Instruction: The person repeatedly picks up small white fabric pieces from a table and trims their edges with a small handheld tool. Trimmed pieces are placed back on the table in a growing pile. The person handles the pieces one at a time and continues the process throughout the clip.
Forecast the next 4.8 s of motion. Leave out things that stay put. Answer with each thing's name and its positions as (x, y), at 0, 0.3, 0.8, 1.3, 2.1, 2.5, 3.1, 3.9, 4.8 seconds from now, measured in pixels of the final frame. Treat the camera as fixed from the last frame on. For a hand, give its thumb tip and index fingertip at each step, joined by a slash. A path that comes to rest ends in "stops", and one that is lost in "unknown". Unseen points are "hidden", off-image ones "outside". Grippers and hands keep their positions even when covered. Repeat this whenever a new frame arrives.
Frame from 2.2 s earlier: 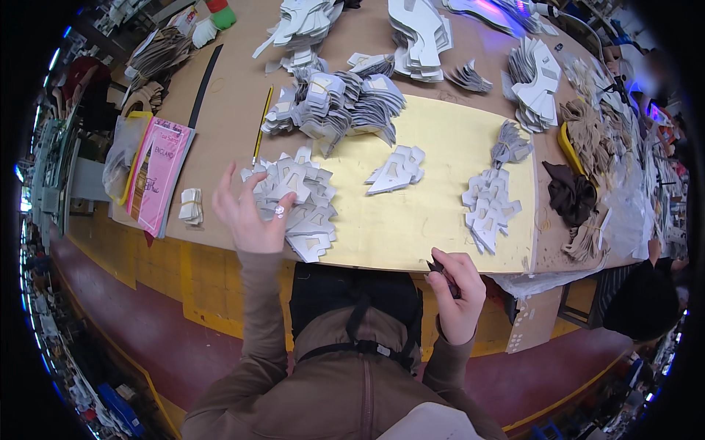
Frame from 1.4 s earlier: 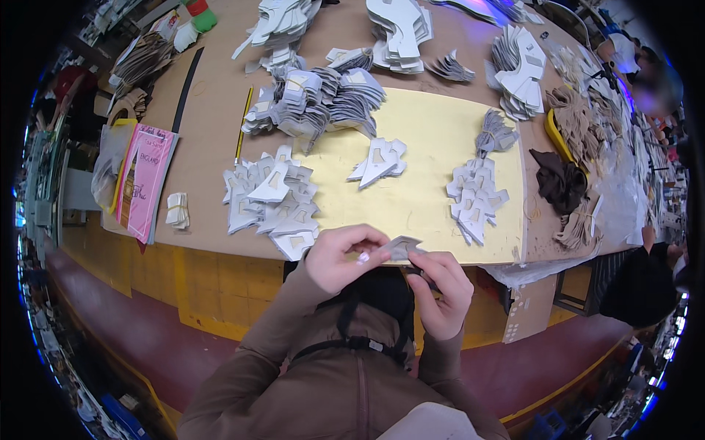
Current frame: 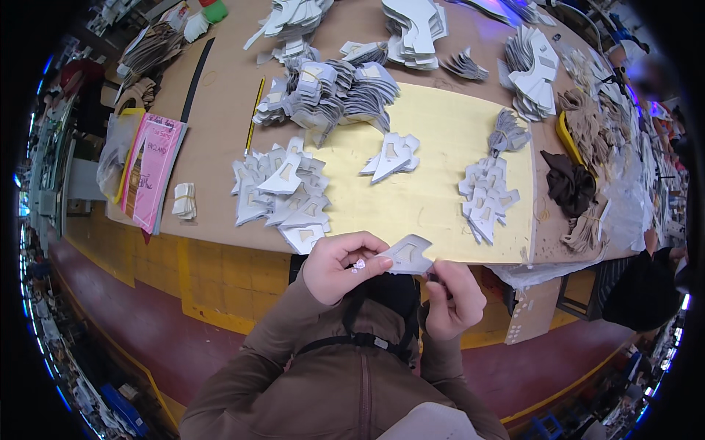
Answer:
small black thread snips: (434, 277) (411, 258) (407, 269) (407, 268) (413, 277) (371, 273) (418, 273) (416, 251) (416, 259)
small white fabric piece with cutout: (405, 255) (396, 254) (387, 250) (387, 252) (392, 227) (376, 229) (283, 169) stops
small white fabric piece with cutout: (392, 156) (392, 156) (392, 156) (392, 156) (392, 156) (392, 156) (392, 156) (406, 223) (405, 231)
left hand: (386, 266)/(389, 258) (388, 271)/(386, 258) (385, 261)/(375, 250) (384, 261)/(376, 252) (377, 240)/(376, 235) (350, 235)/(355, 223) (391, 175)/(379, 158) (397, 251)/(387, 241) (395, 259)/(392, 248)
right hand: (425, 274)/(429, 256) (407, 263)/(409, 237) (396, 272)/(401, 245) (396, 271)/(400, 247) (404, 268)/(400, 251) (381, 277)/(367, 252) (408, 276)/(410, 251) (408, 255)/(412, 228) (401, 263)/(411, 236)

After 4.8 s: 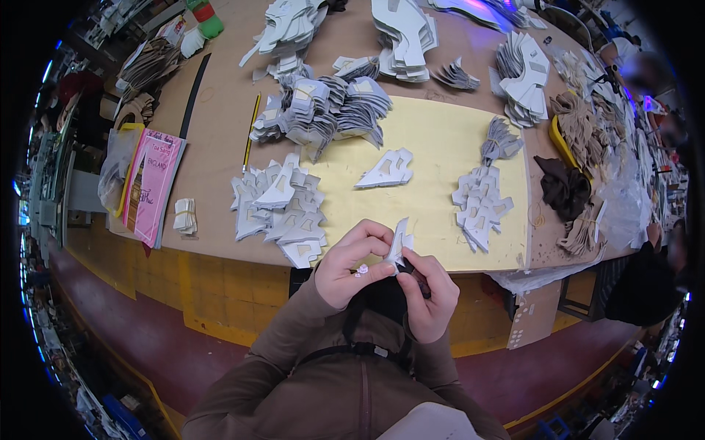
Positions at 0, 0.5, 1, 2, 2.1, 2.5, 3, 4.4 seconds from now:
small black thread snips: (411, 269) (410, 272) (416, 282) (436, 256) (441, 254) hidden hidden hidden
small white fabric piece with cutout: (399, 243) (404, 243) (401, 235) (291, 193) (281, 189) stops
left hand: (390, 270)/(387, 259) (392, 267)/(387, 260) (389, 255)/(385, 250) (336, 186)/(324, 162) (388, 190)/(383, 165) (397, 182)/(387, 154) (438, 237)/(438, 172) (431, 241)/(434, 236)
right hand: (396, 274)/(405, 248) (400, 271)/(401, 255) (412, 270)/(407, 254) (431, 259)/(428, 235) (437, 257)/(434, 234) (444, 238)/(443, 222) (431, 198)/(430, 186) (428, 155)/(429, 156)

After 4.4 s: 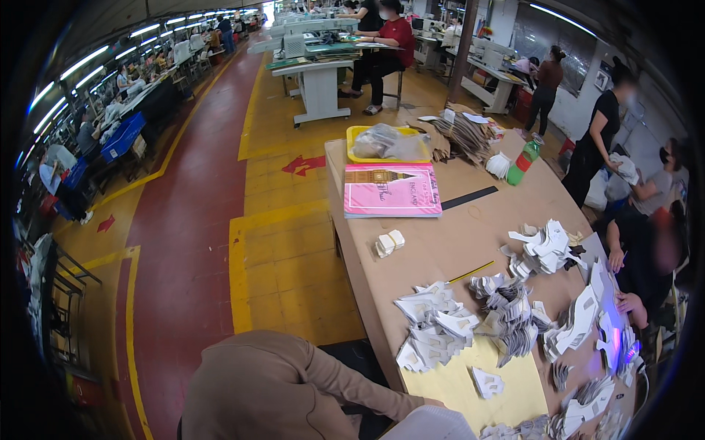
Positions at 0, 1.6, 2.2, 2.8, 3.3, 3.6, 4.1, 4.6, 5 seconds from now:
small black thread snips: hidden outside outside outside (456, 437) (465, 434) hidden hidden hidden
small white fabric piece with cutout: (487, 383) (487, 383) (484, 381) (482, 406) (470, 409) (459, 405) stops
left hand: (435, 431)/(439, 431) (436, 388)/(451, 381) (453, 372)/(472, 353) (458, 399)/(464, 393) (443, 407)/(449, 406) (443, 399)/(447, 397) (439, 399)/(442, 398) (437, 403)/(441, 404) (438, 405)/(441, 405)
right hand: (493, 394)/(492, 394) outside outside outside (455, 418)/(468, 412) (458, 426)/(477, 418) (442, 419)/(457, 410) stops

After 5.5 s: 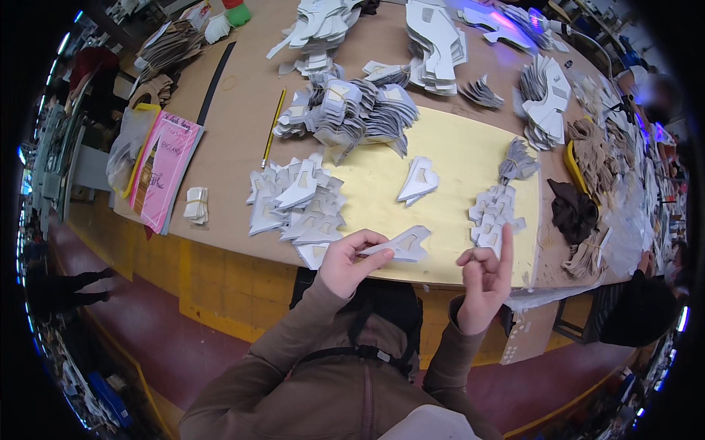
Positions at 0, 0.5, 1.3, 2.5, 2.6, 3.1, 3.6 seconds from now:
small black thread snips: hidden (408, 270) (412, 274) (423, 285) (425, 288) (395, 281) (436, 278)
small white fabric piece with cutout: (403, 244) (392, 248) (394, 255) (400, 241) (401, 244) (358, 227) (297, 192)
left hand: (388, 253)/(388, 246) (390, 261)/(384, 252) (389, 265)/(384, 256) (386, 252)/(385, 244) (387, 253)/(387, 243) (344, 236)/(342, 228) (292, 202)/(285, 190)
right hand: (470, 266)/(476, 241) (402, 274)/(400, 246) (398, 271)/(408, 249) (417, 273)/(417, 256) (402, 278)/(403, 262) (394, 286)/(386, 264) (427, 277)/(426, 257)

